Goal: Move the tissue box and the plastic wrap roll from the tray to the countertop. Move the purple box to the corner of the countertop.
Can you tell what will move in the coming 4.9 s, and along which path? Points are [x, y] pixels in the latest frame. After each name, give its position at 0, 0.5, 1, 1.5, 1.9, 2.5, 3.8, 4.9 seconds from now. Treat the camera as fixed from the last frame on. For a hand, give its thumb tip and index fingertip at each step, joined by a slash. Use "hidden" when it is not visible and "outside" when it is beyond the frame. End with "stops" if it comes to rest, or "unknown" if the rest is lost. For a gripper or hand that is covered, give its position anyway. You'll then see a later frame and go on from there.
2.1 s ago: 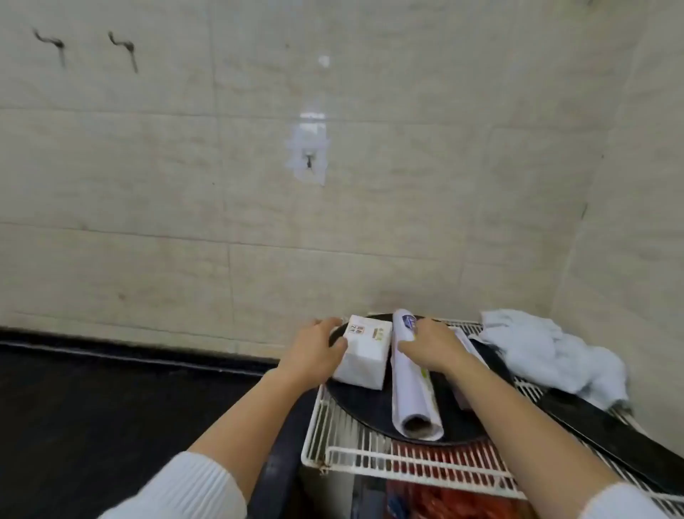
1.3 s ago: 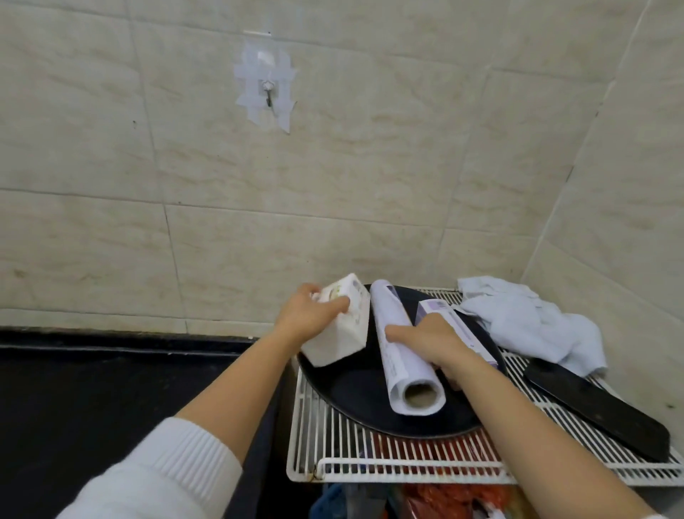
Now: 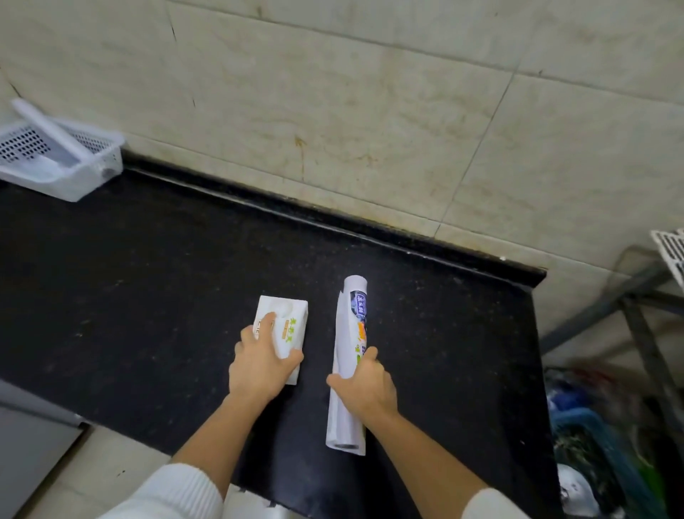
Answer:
sealed white tissue pack: [280, 336] [271, 333] [271, 333] [271, 333] [271, 333] [271, 333] [276, 332] outside
thick plastic wrap roll: [349, 364] [365, 349] [365, 349] [365, 349] [365, 349] [365, 349] [346, 364] outside
printed white paper sleeve: [352, 362] [370, 349] [370, 349] [370, 349] [370, 349] [370, 349] [348, 364] outside
purple cardboard box: outside outside outside outside outside [459, 357] [422, 406] [422, 406]
left hand: [298, 350]/[269, 312] [363, 300]/[349, 277] outside outside outside [335, 373]/[335, 353] [303, 352]/[268, 311] outside
right hand: [331, 374]/[365, 358] [413, 318]/[434, 307] outside outside outside [450, 347]/[478, 329] [327, 364]/[372, 326] outside/[17, 258]

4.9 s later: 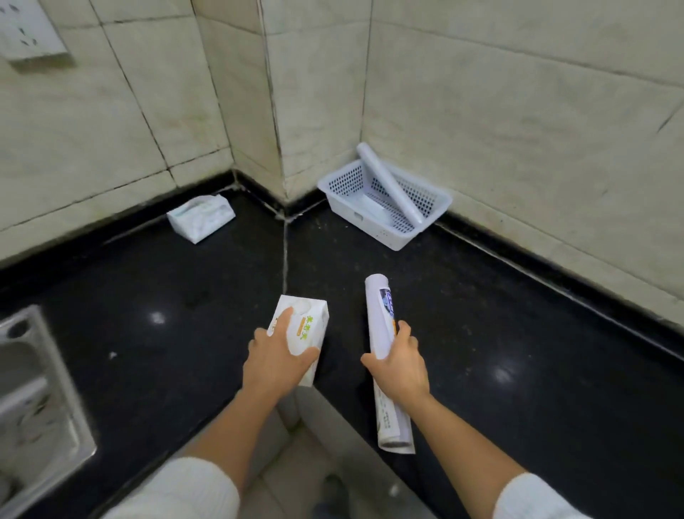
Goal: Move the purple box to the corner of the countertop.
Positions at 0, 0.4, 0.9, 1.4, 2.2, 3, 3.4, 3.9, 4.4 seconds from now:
sealed white tissue pack: [299, 336] [268, 268] [245, 230] [235, 222] hidden hidden hidden [236, 224] [236, 224]
thick plastic wrap roll: [387, 362] [337, 287] [322, 259] [318, 255] hidden hidden hidden [316, 245] [316, 245]
printed white paper sleeve: [389, 362] [338, 286] [323, 259] [321, 256] hidden hidden hidden [323, 241] [323, 241]
purple cardboard box: outside outside outside outside outside outside outside [579, 482] [392, 352]
left hand: [314, 346]/[286, 305] [276, 270]/[256, 241] [244, 236]/[236, 206] [261, 237]/[256, 213] [559, 432]/[558, 404] outside outside [497, 487]/[475, 441] [340, 360]/[337, 333]
right hand: [364, 356]/[398, 322] [315, 278]/[343, 256] [301, 250]/[327, 231] [301, 248]/[332, 236] [608, 486]/[658, 484] outside outside outside/[620, 504] [386, 381]/[413, 363]

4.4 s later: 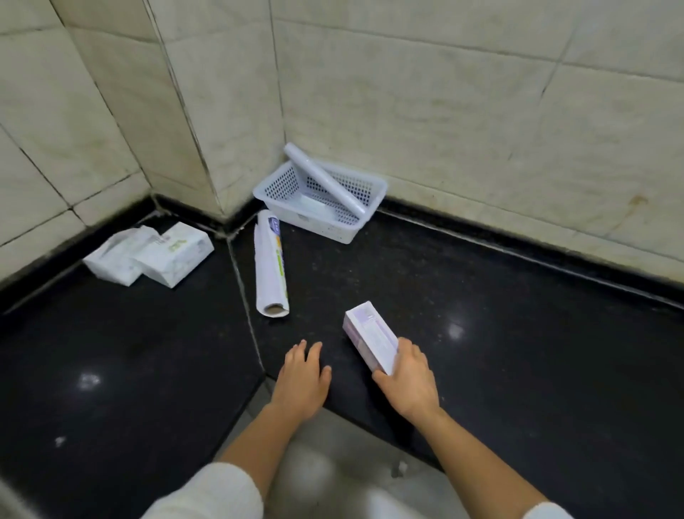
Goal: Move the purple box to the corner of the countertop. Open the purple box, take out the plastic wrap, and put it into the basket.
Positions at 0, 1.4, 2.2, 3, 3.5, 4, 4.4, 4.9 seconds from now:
purple cardboard box: [373, 340] [293, 217] [301, 225] [297, 213] [295, 196] [297, 194] [282, 197] [281, 196]
folded clear plastic bundle: hidden hidden hidden hidden hidden hidden [312, 141] [332, 138]
left hand: [327, 363]/[315, 338] [302, 239]/[304, 213] [304, 244]/[309, 216] [306, 235]/[307, 201] [310, 230]/[300, 197] [305, 222]/[291, 180] [288, 222]/[278, 185] [283, 220]/[274, 183]
right hand: [376, 369]/[395, 345] [315, 198]/[315, 194] [332, 191]/[332, 176] [330, 199]/[318, 195] [316, 182]/[318, 182] [321, 203]/[325, 195] [340, 194]/[345, 191] [361, 191]/[365, 188]

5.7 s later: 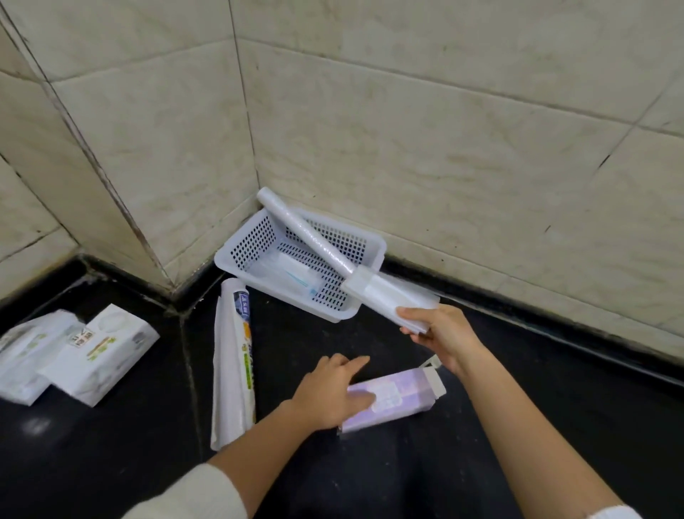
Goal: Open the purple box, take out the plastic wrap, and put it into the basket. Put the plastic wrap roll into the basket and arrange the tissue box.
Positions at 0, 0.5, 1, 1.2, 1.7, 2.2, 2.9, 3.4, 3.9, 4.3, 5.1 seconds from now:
thick plastic wrap roll: [233, 364] [233, 364] [233, 364] [233, 364] [220, 362] [228, 369] [261, 295] [293, 234] [294, 244] stops
printed white paper sleeve: [244, 364] [244, 364] [244, 364] [244, 364] [244, 364] [250, 371] [249, 386] [244, 358] stops
opened soft tissue pack: [32, 353] [32, 353] [32, 353] [32, 353] [32, 353] [32, 353] [32, 353] [32, 353] [32, 353] [32, 353] [58, 350]
folded clear plastic bundle: [391, 300] [312, 273] [312, 291] [312, 288] [306, 285] stops
left hand: [370, 394]/[365, 354] [279, 295]/[276, 277] [281, 297]/[278, 272] [245, 295]/[238, 270] [209, 388]/[218, 385] [227, 409]/[228, 404] [217, 353]/[224, 354] [265, 278]/[245, 252] [272, 281]/[247, 260] [236, 270]/[211, 244] [29, 376]/[23, 360]
right hand: [395, 311]/[401, 308] [315, 277]/[326, 270] [322, 297]/[328, 291] [314, 283]/[315, 271] [236, 373]/[230, 368] [227, 407]/[246, 405] [295, 325]/[297, 312] [314, 261]/[319, 240] [324, 276]/[328, 260] [281, 266]/[283, 245] [103, 375]/[106, 334]

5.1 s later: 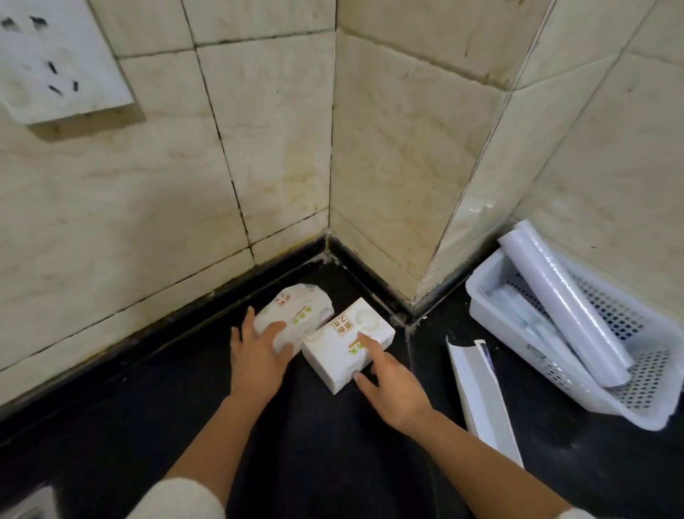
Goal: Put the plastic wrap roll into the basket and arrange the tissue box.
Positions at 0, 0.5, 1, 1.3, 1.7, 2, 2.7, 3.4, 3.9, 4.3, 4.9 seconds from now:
sealed white tissue pack: [346, 345] [337, 316] [323, 281] stops
thick plastic wrap roll: [562, 309] [562, 309] [562, 309] [562, 309] [562, 309] [551, 286] [579, 297] [566, 271] [565, 276] [572, 282] [572, 282]
opened soft tissue pack: [293, 317] [303, 265] [312, 251] stops
folded clear plastic bundle: [556, 348] [556, 348] [556, 348] [556, 348] [556, 348] [556, 348] [556, 348] [556, 348] [556, 348] [561, 353] [579, 342]
thin shiny plastic wrap roll: [577, 294] [577, 294] [577, 294] [577, 294] [577, 294] [577, 294] [568, 298] [559, 301] [557, 298] [551, 291] [551, 291]
clear zip bags with blue stripe: [517, 311] [517, 311] [517, 311] [517, 311] [517, 311] [517, 311] [517, 311] [517, 311] [517, 311] [520, 316] [515, 341]
left hand: [290, 342]/[284, 323] [287, 279]/[285, 276] [302, 262]/[303, 261] [317, 267]/[304, 247] [441, 326]/[440, 306] [525, 334]/[512, 307] [538, 314]/[518, 275] [524, 296]/[534, 272] [531, 291]/[535, 268] [528, 310]/[529, 285] [498, 320]/[516, 315]
right hand: [354, 372]/[360, 330] [340, 338]/[348, 305] [323, 286]/[339, 277] [348, 293]/[358, 280] [495, 324]/[502, 318] [584, 334]/[589, 322] [577, 304]/[594, 300] [574, 289]/[579, 278] [565, 308]/[579, 272] [560, 359]/[566, 347] [584, 350]/[590, 356]

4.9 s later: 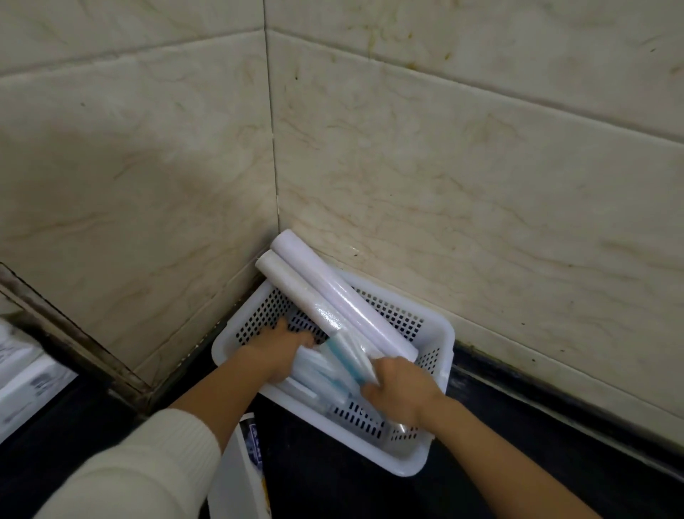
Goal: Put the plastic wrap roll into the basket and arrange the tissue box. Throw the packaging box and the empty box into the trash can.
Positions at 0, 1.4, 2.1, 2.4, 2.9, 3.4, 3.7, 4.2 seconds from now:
printed white paper sleeve: [239, 476] [239, 476] [239, 476] outside outside hidden hidden hidden
folded clear plastic bundle: [361, 369] [291, 361] [344, 371] [344, 371] [344, 371] hidden hidden hidden
clear zip bags with blue stripe: [318, 377] [283, 362] [283, 362] [283, 362] hidden hidden hidden hidden
left hand: [289, 362]/[312, 347] [236, 345]/[224, 306] outside/[238, 490] outside outside unknown
right hand: [362, 381]/[370, 385] [294, 367]/[294, 346] outside outside outside unknown

